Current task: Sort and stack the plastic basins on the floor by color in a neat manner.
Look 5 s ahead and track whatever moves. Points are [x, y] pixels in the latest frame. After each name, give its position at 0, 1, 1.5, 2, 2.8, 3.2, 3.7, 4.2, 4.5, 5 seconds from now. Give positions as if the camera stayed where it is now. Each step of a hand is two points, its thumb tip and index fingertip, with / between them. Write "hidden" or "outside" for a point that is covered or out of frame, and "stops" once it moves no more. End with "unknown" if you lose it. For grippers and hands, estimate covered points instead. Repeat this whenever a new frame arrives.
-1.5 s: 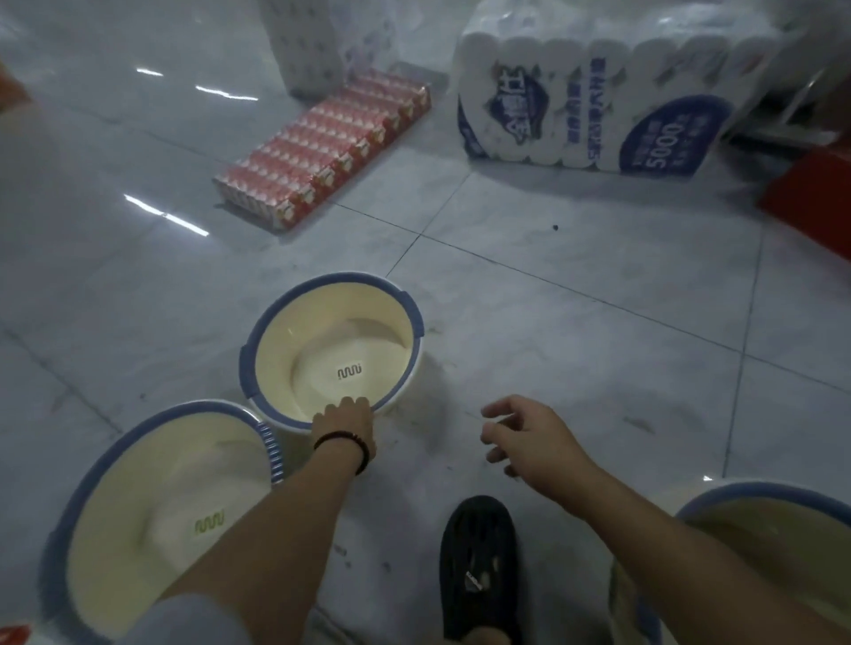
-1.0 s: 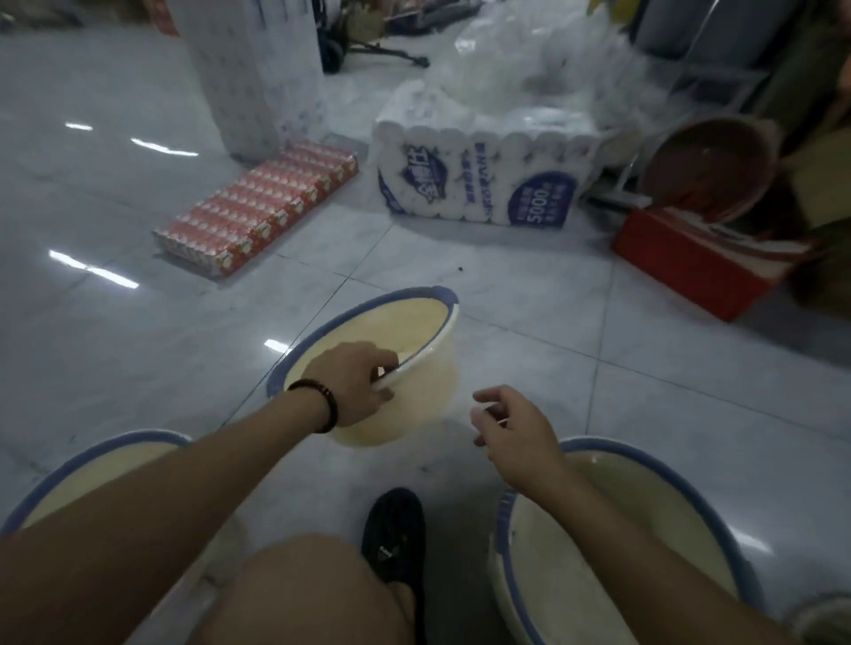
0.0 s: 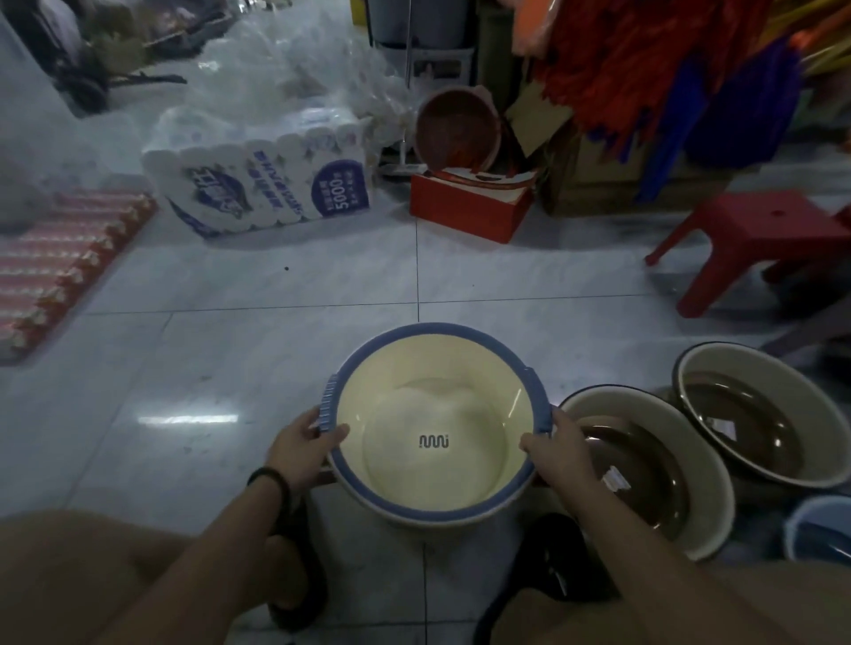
cream basin with blue rim and dark logo: [435, 423] [403, 377] [403, 377] [403, 377] [403, 377] [403, 377] hidden hidden hidden hidden
cream basin with blue rim and green logo: hidden hidden outside outside outside [297, 193] [418, 412] [423, 430] [422, 431] [405, 434]
left hand: [348, 431]/[327, 411] [331, 374]/[326, 367] outside outside outside [185, 290]/[161, 264] [316, 399]/[311, 383] [340, 434]/[330, 406] [344, 430]/[335, 413] outside
right hand: [527, 445]/[532, 417] [414, 378]/[423, 367] outside outside [204, 319]/[209, 335] [423, 307]/[424, 317] [520, 389]/[524, 381] [516, 431]/[508, 426] [504, 431]/[515, 431] [19, 427]/[46, 423]

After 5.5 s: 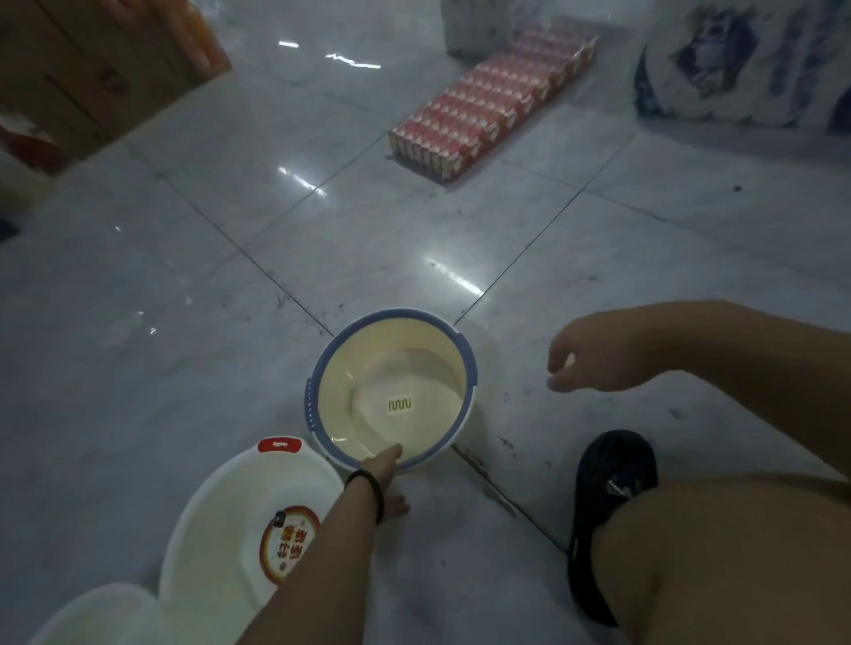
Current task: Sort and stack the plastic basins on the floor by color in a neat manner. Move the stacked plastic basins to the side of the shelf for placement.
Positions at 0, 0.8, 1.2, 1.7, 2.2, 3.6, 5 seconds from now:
cream basin with blue rim and green logo: [392, 390] [718, 237] outside outside outside hidden hidden
left hand: [408, 444]/[392, 469] [706, 350]/[695, 365] outside outside outside outside unknown
right hand: [548, 376]/[562, 376] outside outside outside outside outside unknown

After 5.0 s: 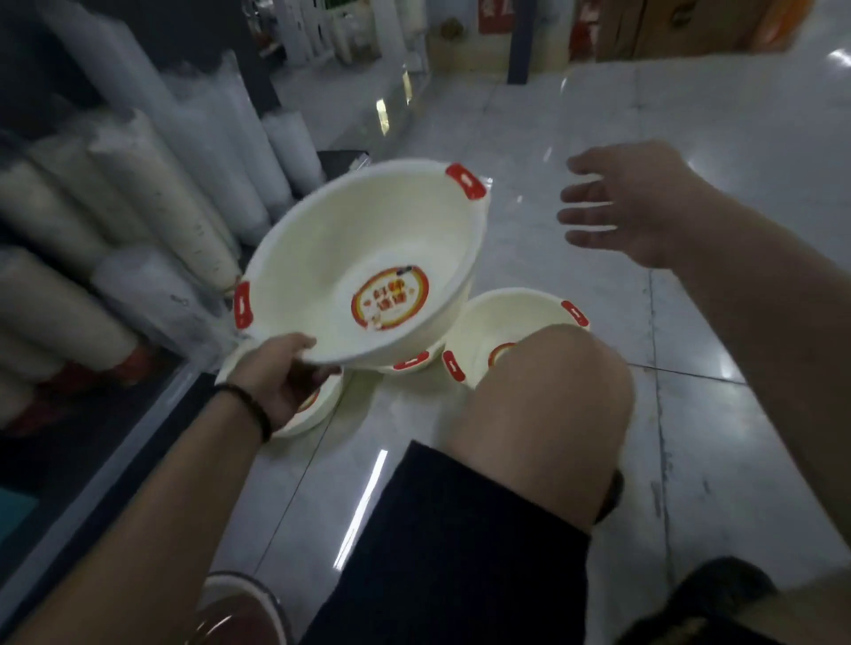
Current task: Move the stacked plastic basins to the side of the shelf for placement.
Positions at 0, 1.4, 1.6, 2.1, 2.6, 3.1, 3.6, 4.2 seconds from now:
white basin with red handles: [362, 266] [516, 343] [532, 361] [551, 373] [553, 378] [565, 369] stops
white basin with red handles: [406, 359] [406, 359] [406, 359] [406, 359] [406, 359] [406, 359] [401, 324] [458, 258]
left hand: [318, 349]/[323, 344] [462, 363]/[455, 367] [472, 374]/[467, 378] [489, 364]/[477, 348] [490, 354]/[475, 355] [430, 307]/[415, 307] [387, 306]/[370, 314] [432, 271]/[421, 320]
right hand: [565, 164]/[564, 173] [578, 343]/[589, 339] [596, 377]/[609, 377] [625, 367]/[642, 359] [625, 380]/[643, 380] [460, 330]/[458, 331] [419, 325]/[424, 337] [476, 276]/[492, 265]

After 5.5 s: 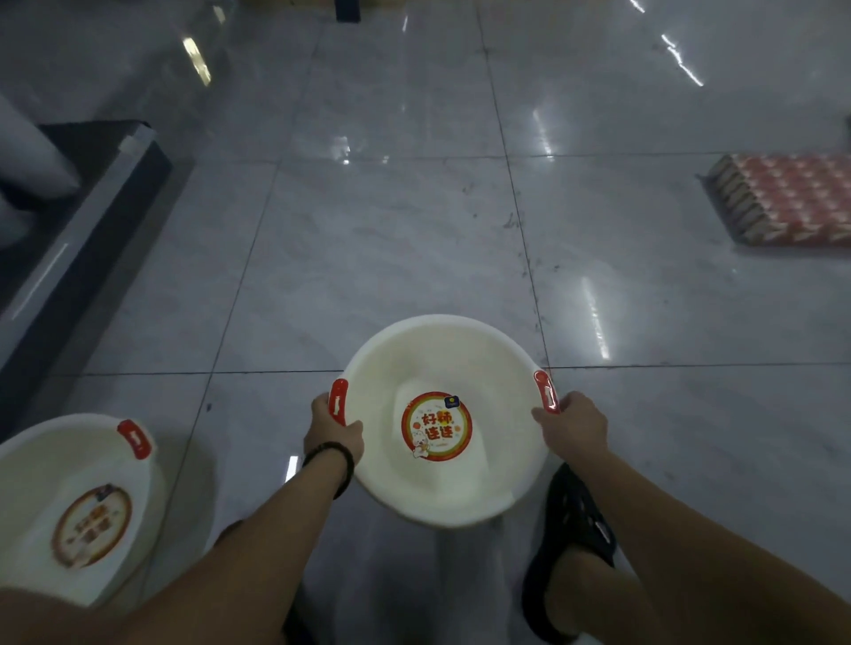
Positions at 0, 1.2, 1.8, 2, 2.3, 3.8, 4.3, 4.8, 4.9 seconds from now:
white basin with red handles: [73, 508] [73, 508] [85, 516] [84, 478] [182, 343] [445, 421] [442, 418] outside outside
left hand: [356, 423]/[331, 398] outside outside outside [13, 428]/outside [362, 425]/[340, 394] [390, 407]/[361, 384] outside outside
right hand: [538, 410]/[555, 413] [160, 485]/[168, 486] [86, 498]/[108, 495] [126, 440]/[123, 433] [264, 344]/[266, 330] [534, 418]/[547, 408] [541, 392]/[558, 380] outside outside

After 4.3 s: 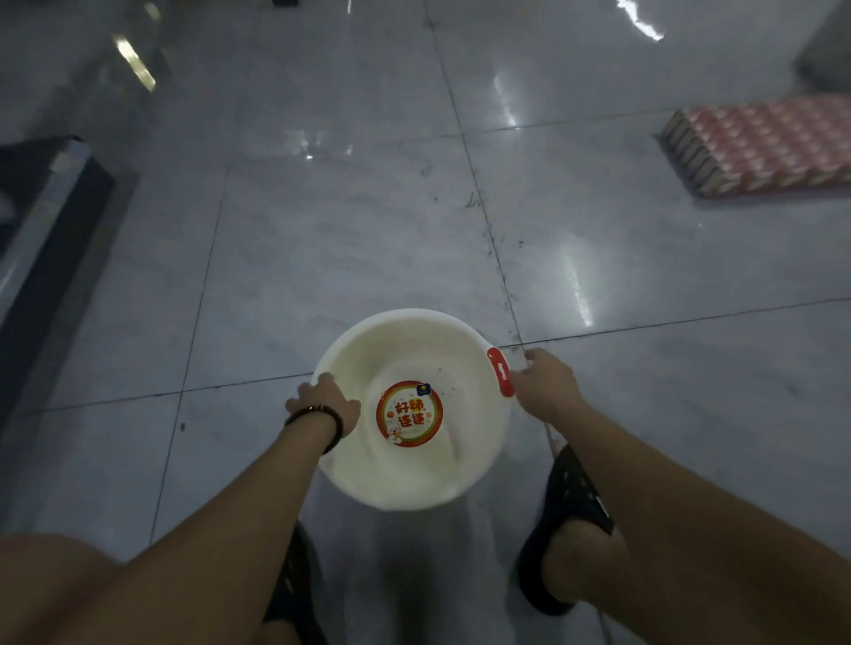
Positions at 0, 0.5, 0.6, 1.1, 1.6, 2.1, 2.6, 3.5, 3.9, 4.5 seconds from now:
white basin with red handles: [412, 408] outside outside hidden hidden hidden hidden hidden hidden hidden
left hand: [359, 404]/[329, 384] outside/[792, 435] outside unknown
right hand: [507, 370]/[525, 355] outside outside unknown

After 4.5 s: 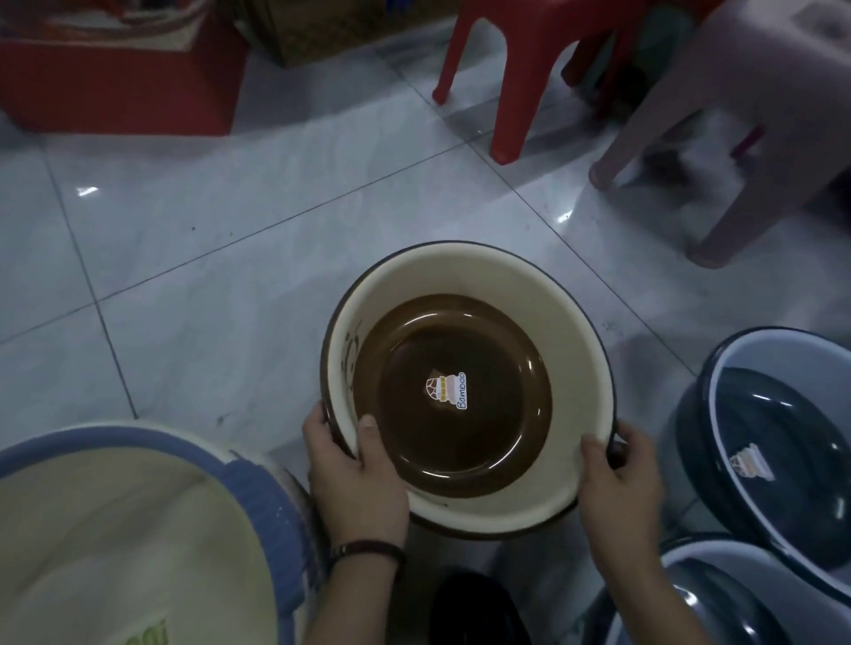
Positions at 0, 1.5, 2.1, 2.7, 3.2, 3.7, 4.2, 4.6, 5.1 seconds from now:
beige basin with brown bottom: [468, 387] [604, 584] [604, 584] hidden hidden hidden hidden hidden hidden
light blue basin with dark teal bottom: [729, 598] outside hidden [617, 503] [534, 475] [522, 466] [584, 514] [584, 514] hidden
light blue basin with dark teal bottom: [778, 446] [778, 446] [778, 446] [778, 446] [778, 446] [814, 447] [846, 420] [623, 360] [510, 442]
left hand: [366, 416]/[335, 392] outside outside [410, 473]/[390, 411] [393, 489]/[375, 429] [437, 470]/[350, 450] [777, 557]/[700, 530] [559, 559]/[556, 510] [397, 521]/[388, 452]
right hand: [590, 431]/[601, 413] outside outside [703, 539]/[713, 524] [646, 502]/[633, 484] outside/[826, 564] outside [848, 598]/[822, 565] [665, 565]/[687, 530]

